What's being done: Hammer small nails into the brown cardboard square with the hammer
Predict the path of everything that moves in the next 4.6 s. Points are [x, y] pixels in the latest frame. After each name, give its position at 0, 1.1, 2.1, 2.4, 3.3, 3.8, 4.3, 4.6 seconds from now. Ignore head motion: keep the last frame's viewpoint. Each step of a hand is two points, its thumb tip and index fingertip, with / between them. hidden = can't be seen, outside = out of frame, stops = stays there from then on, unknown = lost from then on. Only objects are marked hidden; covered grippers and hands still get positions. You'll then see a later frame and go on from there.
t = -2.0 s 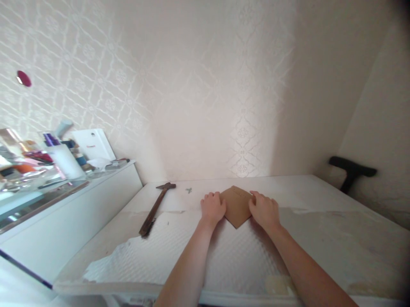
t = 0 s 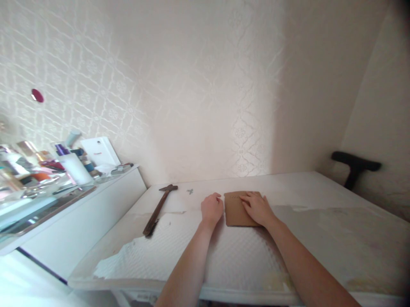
hammer with dark wooden handle: [158, 209] [158, 209] [158, 209] [158, 209] [169, 197] [253, 194] [268, 208] [276, 210]
left hand: [218, 200]/[221, 197] [190, 194]/[188, 193] [213, 198]/[214, 199] [214, 197]/[212, 195] [172, 197]/[167, 200] [247, 191]/[255, 202] [226, 189]/[228, 190] [217, 195]/[221, 193]
right hand: [244, 202]/[240, 198] [245, 199]/[241, 198] [245, 199]/[240, 199] [245, 200]/[240, 199] [243, 198]/[238, 197] [252, 183]/[253, 178] [264, 191]/[266, 186] [267, 193]/[270, 188]

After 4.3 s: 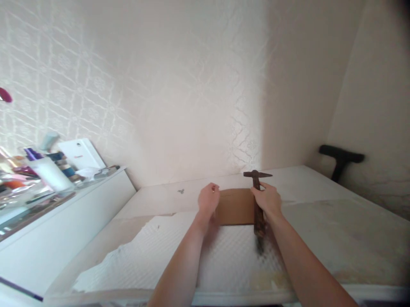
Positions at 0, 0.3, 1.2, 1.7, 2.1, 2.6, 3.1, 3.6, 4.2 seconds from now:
hammer with dark wooden handle: [258, 205] [265, 206] [281, 208] [278, 205] stops
left hand: [216, 188]/[218, 188] [207, 195]/[212, 193] [211, 200]/[212, 200] [211, 200]/[211, 200] [217, 195]/[217, 196] [219, 196]/[220, 196] [219, 197]/[219, 196] stops
right hand: [254, 188]/[257, 183] [257, 189]/[260, 184] [268, 194]/[270, 194] [227, 201]/[226, 195] [227, 203]/[225, 197] [227, 205]/[224, 198] [226, 205]/[223, 198] [226, 206]/[223, 199] [268, 191]/[269, 184]

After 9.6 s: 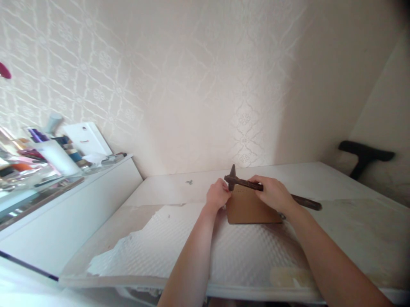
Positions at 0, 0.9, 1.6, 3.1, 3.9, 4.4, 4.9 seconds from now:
hammer with dark wooden handle: [274, 191] [274, 190] [274, 191] hidden [294, 199] stops
left hand: [228, 194]/[227, 189] [228, 195]/[226, 189] [227, 197]/[225, 190] [221, 188]/[220, 183] [198, 190]/[196, 184] [194, 189]/[197, 185] [194, 187]/[194, 186]

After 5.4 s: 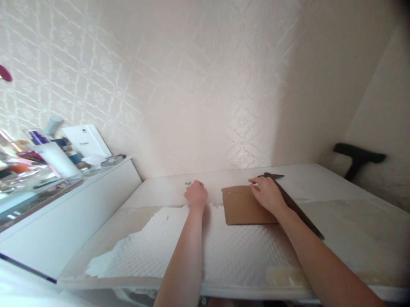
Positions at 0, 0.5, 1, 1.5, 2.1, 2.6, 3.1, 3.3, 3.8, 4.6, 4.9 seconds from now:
hammer with dark wooden handle: [290, 201] [290, 201] [290, 201] [290, 201] [290, 201] [290, 201] [289, 202] [289, 201] [271, 190] stops
small metal nail: hidden [235, 183] [237, 185] [234, 184] [234, 190] [232, 192] stops
left hand: [202, 185]/[203, 186] [236, 183]/[237, 185] [239, 186]/[236, 185] [233, 187]/[235, 187] [231, 193]/[233, 190] [231, 193]/[234, 192] [231, 194]/[233, 192] [230, 195]/[232, 190] [231, 195]/[230, 188] stops
right hand: [252, 185]/[248, 182] [237, 189]/[236, 187] [239, 187]/[235, 187] [242, 187]/[237, 185] [242, 188]/[237, 187] [243, 187]/[238, 187] [272, 188]/[276, 180] [279, 189]/[280, 180] [257, 186]/[246, 176] [260, 190]/[245, 182] [259, 190]/[246, 182]

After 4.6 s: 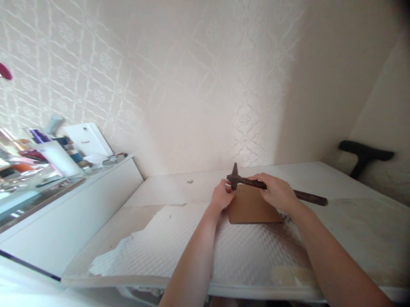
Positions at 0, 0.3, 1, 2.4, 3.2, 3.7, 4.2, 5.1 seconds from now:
right hand: [263, 188]/[249, 180] [263, 188]/[249, 180] [264, 188]/[249, 179] [263, 187]/[249, 179] [264, 185]/[250, 176] [267, 183]/[255, 173] stops

